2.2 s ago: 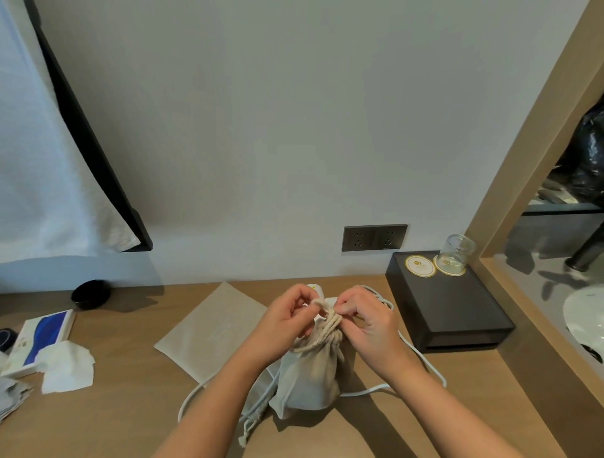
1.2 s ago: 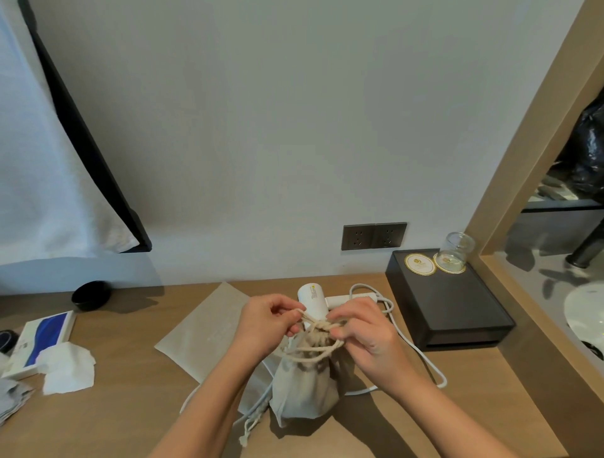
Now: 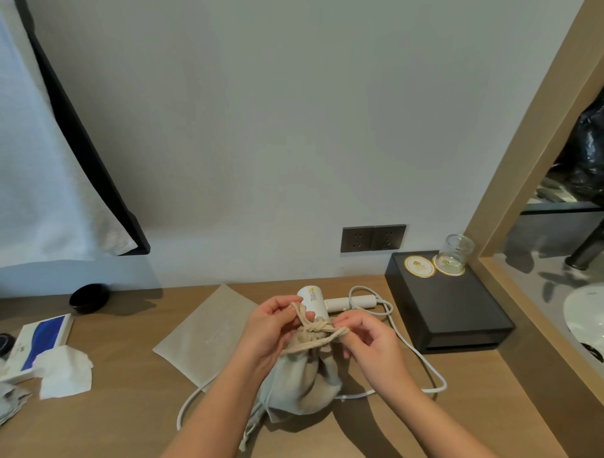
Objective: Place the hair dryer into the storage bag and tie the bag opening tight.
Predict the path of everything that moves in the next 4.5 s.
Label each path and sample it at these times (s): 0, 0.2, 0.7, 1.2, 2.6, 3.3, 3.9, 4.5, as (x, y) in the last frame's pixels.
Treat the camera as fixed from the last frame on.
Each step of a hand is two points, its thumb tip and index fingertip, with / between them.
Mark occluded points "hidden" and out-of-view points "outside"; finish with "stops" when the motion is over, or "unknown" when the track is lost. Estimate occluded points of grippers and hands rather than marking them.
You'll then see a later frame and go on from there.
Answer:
right hand: (337, 329)/(333, 329) (340, 328)/(339, 334) (337, 322)/(341, 333) (330, 336)/(332, 336) (344, 320)/(337, 331) (341, 299)/(333, 305) (348, 317)/(341, 331) (326, 338)/(311, 334)

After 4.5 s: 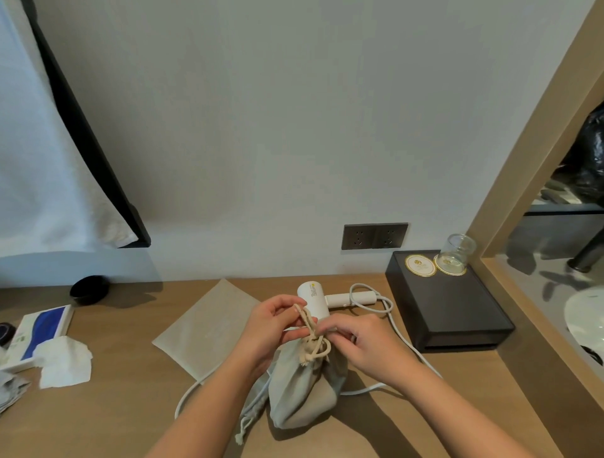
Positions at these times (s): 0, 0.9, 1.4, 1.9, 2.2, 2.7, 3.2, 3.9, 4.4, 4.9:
filled beige drawstring bag: (304, 383) (297, 371) (298, 374) (298, 375) (299, 374) (300, 376) (298, 380) stops
left hand: (298, 309)/(306, 306) (283, 307)/(292, 302) (288, 309)/(296, 305) (281, 307)/(290, 303) (277, 306)/(284, 301) (286, 311)/(293, 307) (287, 313)/(294, 311) (294, 314)/(300, 305) (294, 311)/(298, 302) (296, 327)/(288, 330)
right hand: (326, 335)/(310, 331) (334, 330)/(327, 343) (320, 328)/(323, 321) (333, 333)/(335, 336) (347, 343)/(360, 351) (339, 307)/(337, 324) (329, 302)/(307, 300) (303, 323)/(303, 336) (294, 326)/(300, 337) (298, 319)/(304, 332)

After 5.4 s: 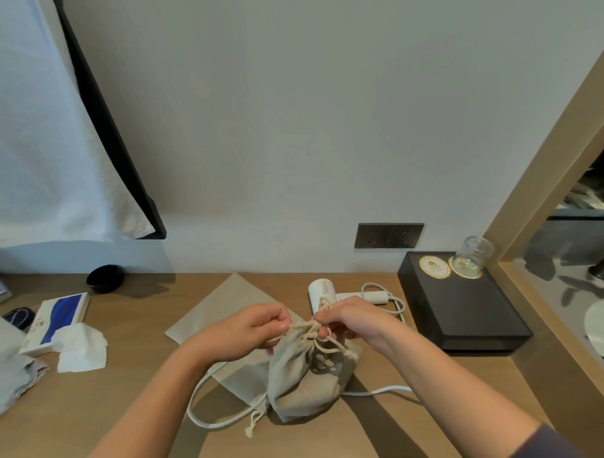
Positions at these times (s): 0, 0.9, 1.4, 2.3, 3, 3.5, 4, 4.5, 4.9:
filled beige drawstring bag: (310, 376) (310, 377) (312, 377) (309, 373) (306, 370) (311, 370) (315, 350) (320, 328) (371, 333)
left hand: (290, 325)/(284, 336) (318, 332)/(318, 326) (311, 320)/(315, 316) (300, 324)/(299, 323) (292, 311)/(288, 316) (303, 334)/(304, 319) (309, 299)/(320, 298) (317, 300)/(334, 294) (339, 355)/(358, 341)
right hand: (316, 317)/(313, 326) (322, 329)/(319, 324) (326, 319)/(322, 314) (333, 331)/(329, 333) (320, 323)/(322, 331) (327, 323)/(326, 328) (351, 305)/(340, 324) (351, 312)/(336, 318) (391, 306)/(368, 312)

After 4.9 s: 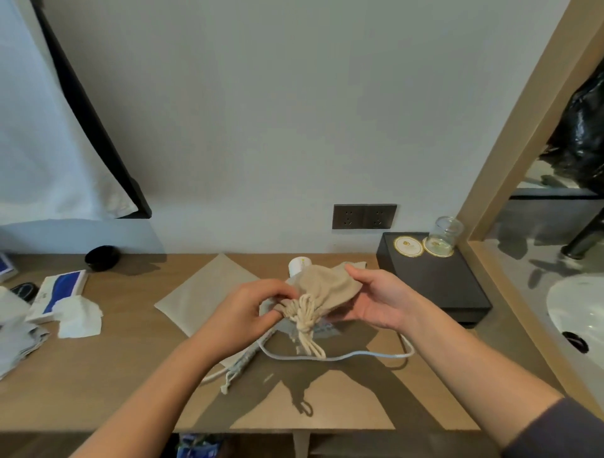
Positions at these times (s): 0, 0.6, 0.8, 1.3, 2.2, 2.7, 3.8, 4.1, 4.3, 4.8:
filled beige drawstring bag: (319, 295) (348, 341) (352, 344) (322, 371) outside outside (393, 433) (393, 418) (395, 416) (392, 401)
left hand: (284, 310)/(301, 299) (302, 303)/(331, 321) (313, 307)/(319, 319) (278, 339)/(267, 340) outside outside outside/(389, 448) (379, 455)/(393, 427) outside/(391, 430) (385, 453)/(387, 419)
right hand: (342, 273)/(322, 278) (372, 316)/(353, 312) (377, 337)/(360, 330) (358, 409)/(348, 387) outside outside (410, 438)/(426, 426) (408, 435)/(419, 408) (409, 454)/(412, 422) (401, 433)/(405, 407)

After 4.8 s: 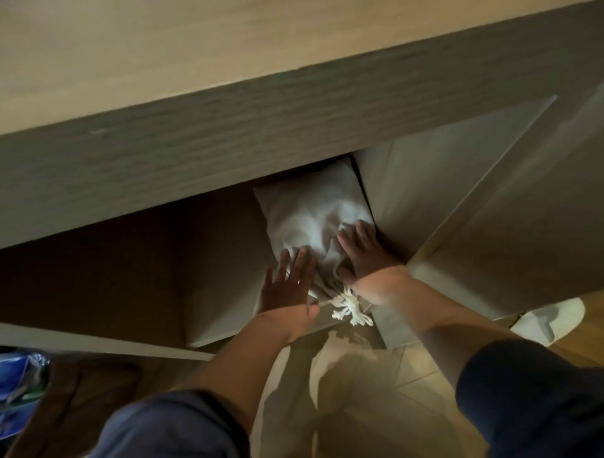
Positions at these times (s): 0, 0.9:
filled beige drawstring bag: (316, 225) (314, 204)
left hand: (317, 301)/(313, 252) (311, 272)/(307, 240)

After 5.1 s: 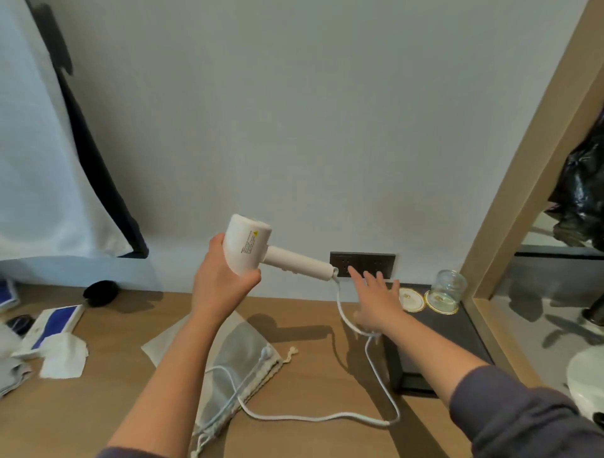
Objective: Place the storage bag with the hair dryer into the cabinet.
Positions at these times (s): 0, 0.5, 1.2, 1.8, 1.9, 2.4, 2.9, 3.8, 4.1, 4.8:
white folding hair dryer: (245, 246) (259, 257) (261, 269) (262, 266) (264, 267) (276, 272) (305, 231) (315, 238) (324, 243) (310, 298)
left hand: (256, 271)/(234, 240) (275, 272)/(257, 244) (271, 254)/(263, 255) (266, 245)/(270, 250) (266, 246)/(271, 252) (277, 249)/(277, 256) (291, 288)/(318, 307) (285, 284)/(273, 300) (256, 265)/(248, 276) (307, 225)/(285, 225)
right hand: (361, 313)/(352, 265) (306, 295)/(310, 284) (298, 292)/(304, 288) (302, 269)/(305, 278) (304, 269)/(307, 279) (303, 269)/(301, 281) (333, 232)/(330, 248) (342, 245)/(341, 240) (357, 262)/(354, 250) (335, 296)/(349, 290)

